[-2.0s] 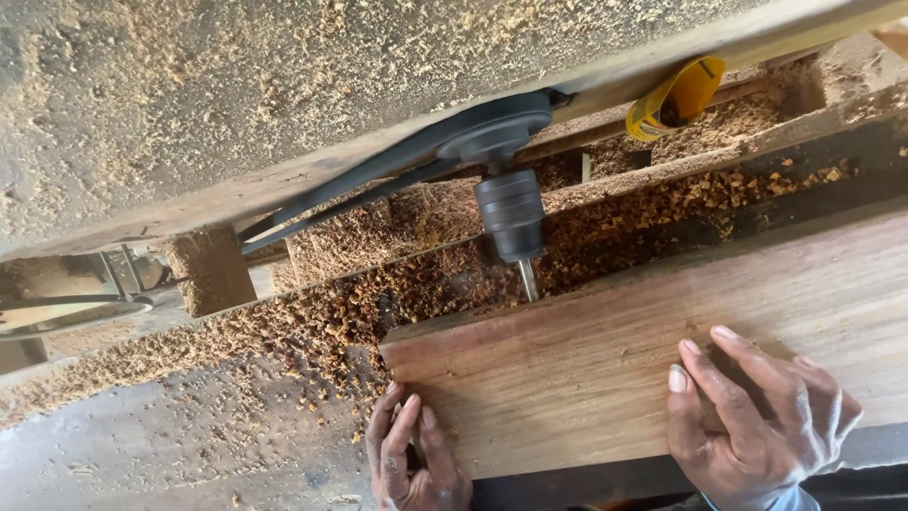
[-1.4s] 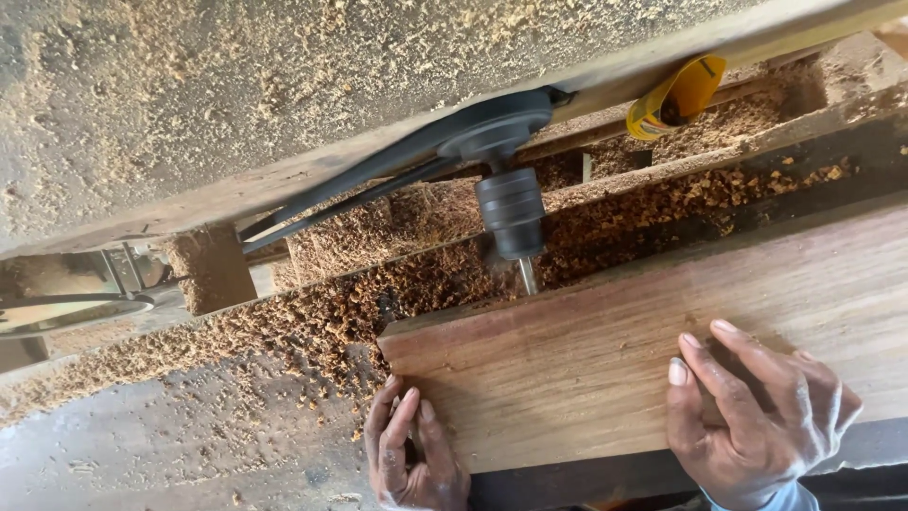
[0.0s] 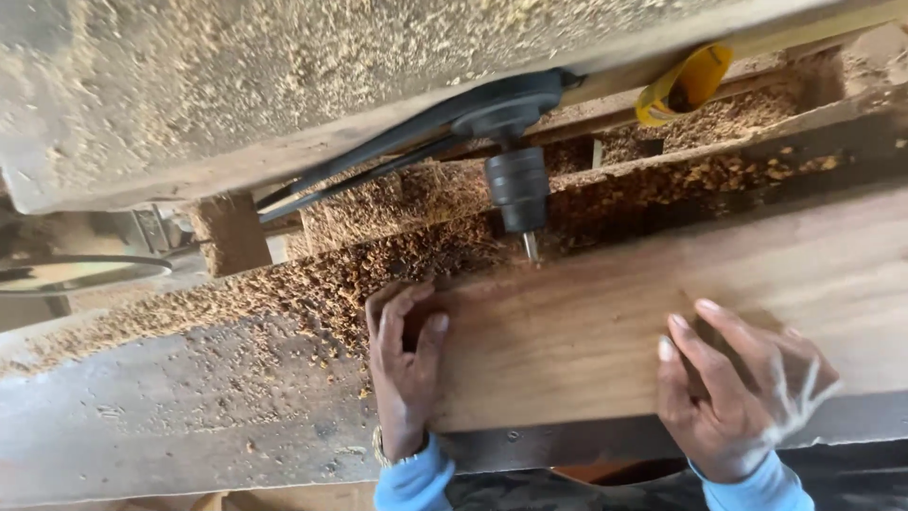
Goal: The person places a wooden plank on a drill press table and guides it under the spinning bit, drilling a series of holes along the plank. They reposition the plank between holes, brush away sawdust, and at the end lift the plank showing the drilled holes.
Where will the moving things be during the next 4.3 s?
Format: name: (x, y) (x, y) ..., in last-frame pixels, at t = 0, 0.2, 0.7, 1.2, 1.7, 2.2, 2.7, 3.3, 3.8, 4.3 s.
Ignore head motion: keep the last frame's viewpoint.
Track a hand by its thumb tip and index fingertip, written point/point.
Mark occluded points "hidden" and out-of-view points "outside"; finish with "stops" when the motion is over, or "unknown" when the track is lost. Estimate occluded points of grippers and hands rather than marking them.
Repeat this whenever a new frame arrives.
wooden plank: (664, 324) (656, 345) (642, 356) (637, 350) (640, 346) (639, 349) (641, 345) (636, 338) (632, 312) (646, 306)
left hand: (441, 313)/(425, 287) (443, 340)/(426, 315) (440, 362)/(431, 346) (443, 361)/(430, 343) (447, 357)/(434, 341) (439, 356)/(427, 338) (435, 351)/(423, 332) (430, 327)/(423, 313) (418, 296)/(411, 282) (418, 287)/(407, 268)
right hand: (669, 341)/(674, 326) (672, 363)/(676, 349) (668, 389)/(674, 379) (667, 392)/(671, 380) (664, 378)/(671, 373) (658, 374)/(666, 368) (659, 373)/(670, 369) (667, 367)/(672, 358) (662, 340)/(662, 329) (665, 322)/(664, 316)

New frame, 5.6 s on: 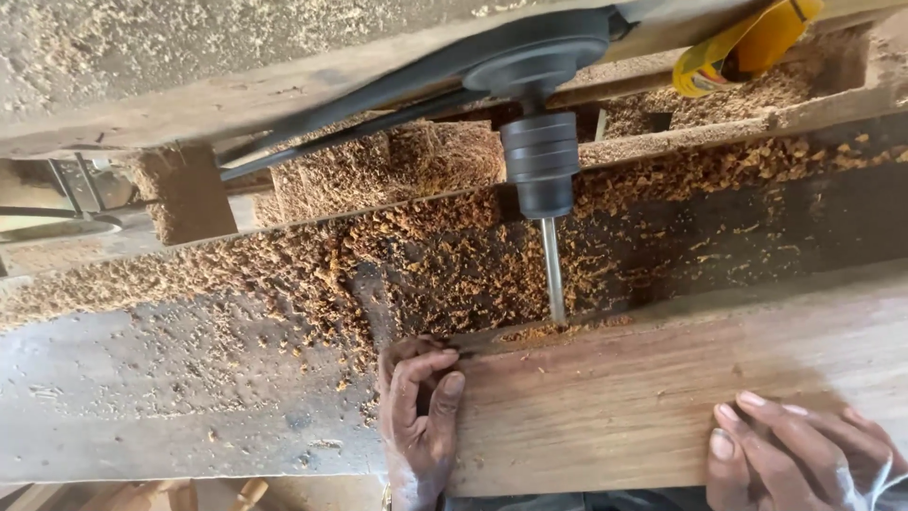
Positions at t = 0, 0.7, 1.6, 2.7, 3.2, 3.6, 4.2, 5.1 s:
wooden plank: (705, 399) (709, 389) (718, 373) (742, 350) (750, 367) (701, 385) (670, 403) (668, 380)
left hand: (460, 377)/(451, 357) (461, 363)/(452, 347) (459, 327)/(448, 311) (464, 290)/(456, 262) (464, 313)/(452, 287) (473, 374)/(443, 336) (455, 406)/(432, 377) (435, 374)/(426, 354)
right hand: (727, 426)/(730, 421) (731, 425)/(731, 418) (757, 401)/(757, 407) (796, 374)/(777, 376) (755, 371)/(761, 358) (723, 399)/(728, 386) (681, 422)/(689, 421) (685, 404)/(692, 406)

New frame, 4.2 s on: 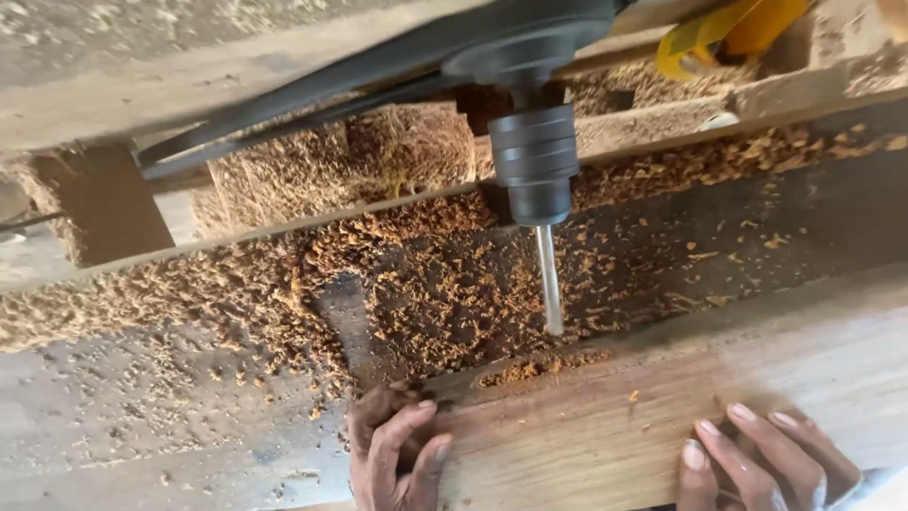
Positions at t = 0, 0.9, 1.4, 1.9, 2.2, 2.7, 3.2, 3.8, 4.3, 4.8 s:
wooden plank: (690, 423) (691, 403) (691, 401) (694, 403) (696, 398) (701, 392) (711, 391) (721, 380) (727, 347) (719, 360)
left hand: (455, 438)/(426, 407) (433, 410)/(420, 384) (428, 396)/(416, 373) (426, 393)/(419, 370) (426, 387)/(420, 366) (426, 379)/(421, 359) (430, 374)/(424, 354) (428, 350)/(425, 334) (431, 316)/(424, 295) (422, 327)/(415, 305)
right hand: (698, 439)/(706, 438) (704, 423)/(711, 424) (704, 421)/(707, 415) (710, 414)/(715, 410) (712, 414)/(715, 408) (717, 411)/(720, 405) (725, 412)/(728, 401) (733, 398)/(737, 385) (743, 363)/(743, 350) (733, 369)/(734, 359)

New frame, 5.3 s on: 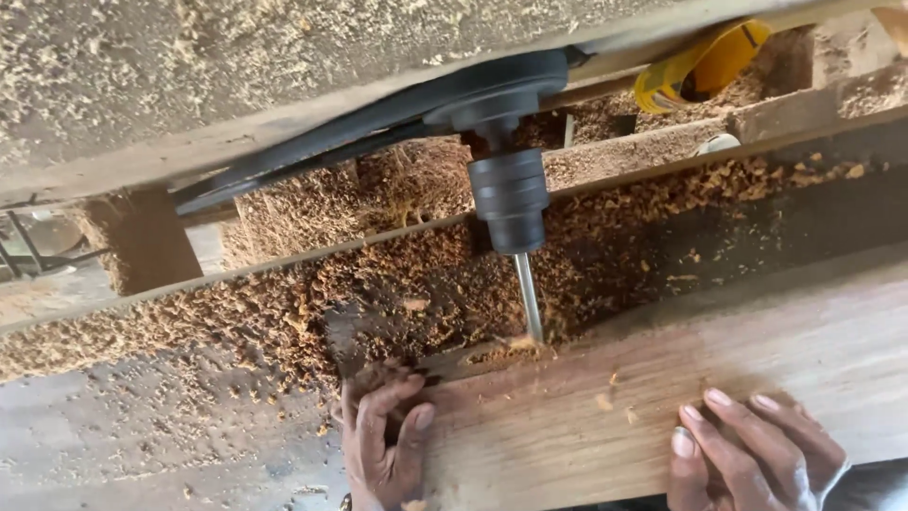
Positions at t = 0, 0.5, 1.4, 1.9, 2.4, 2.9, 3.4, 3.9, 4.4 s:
wooden plank: (670, 405) (664, 426) (666, 418) (675, 398) (681, 366) (683, 365) (658, 416) (653, 419) (662, 412)
left hand: (430, 407)/(412, 382) (431, 432)/(412, 407) (421, 405)/(414, 384) (420, 374)/(414, 354) (410, 326)/(405, 310) (414, 330)/(407, 310) (423, 418)/(414, 393) (422, 413)/(414, 389) (421, 393)/(418, 374)
right hand: (686, 421)/(688, 424) (677, 450)/(683, 447) (685, 436)/(687, 436) (696, 417)/(701, 413) (695, 373)/(696, 366) (689, 363)/(692, 364) (672, 428)/(677, 423) (669, 428)/(674, 428) (677, 422)/(683, 419)

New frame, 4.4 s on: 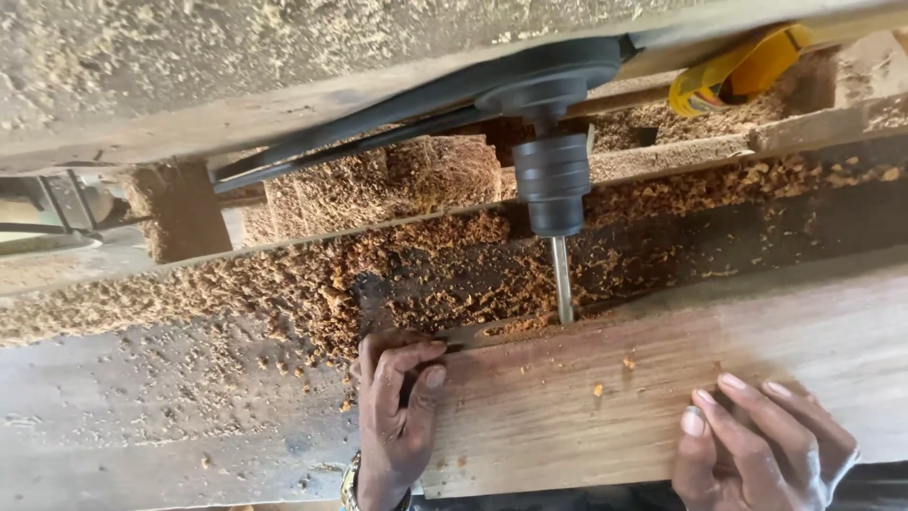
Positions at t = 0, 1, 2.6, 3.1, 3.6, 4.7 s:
wooden plank: (687, 393) (712, 330) (677, 405) (674, 387) (681, 392) (660, 350)
left hand: (441, 369)/(438, 351) (432, 284)/(432, 264) (429, 409)/(427, 392) (419, 382)/(417, 367) (418, 362)/(420, 347) (398, 315)/(402, 302)
right hand: (698, 408)/(704, 405) (728, 335)/(730, 327) unknown

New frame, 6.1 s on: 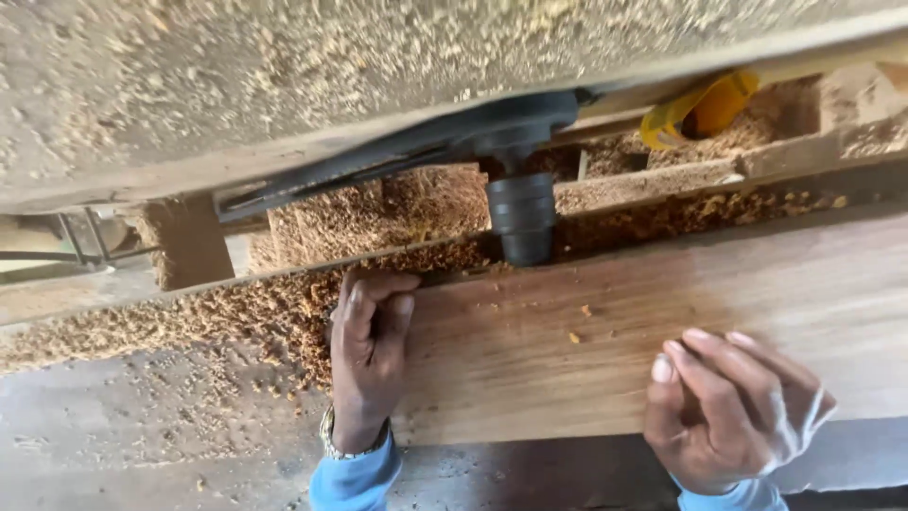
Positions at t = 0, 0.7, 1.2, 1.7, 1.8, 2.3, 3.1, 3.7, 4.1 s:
wooden plank: (650, 343) (640, 408) (627, 390) (625, 377) (625, 375) (627, 365) (663, 391) (652, 388) (673, 385)
left hand: (403, 295)/(407, 286) (414, 385)/(414, 373) (405, 352)/(404, 342) (401, 332)/(403, 326) (402, 331)/(403, 323) (399, 310)/(404, 306) (408, 333)/(410, 323) (413, 329)/(413, 322) (418, 317)/(420, 311)
right hand: (670, 353)/(672, 353) (654, 418)/(660, 418) (653, 409)/(659, 407) (673, 402)/(674, 401) (676, 403)/(676, 400) (681, 378)/(679, 384) (691, 405)/(690, 401) (695, 400)/(694, 408) (699, 391)/(694, 393)

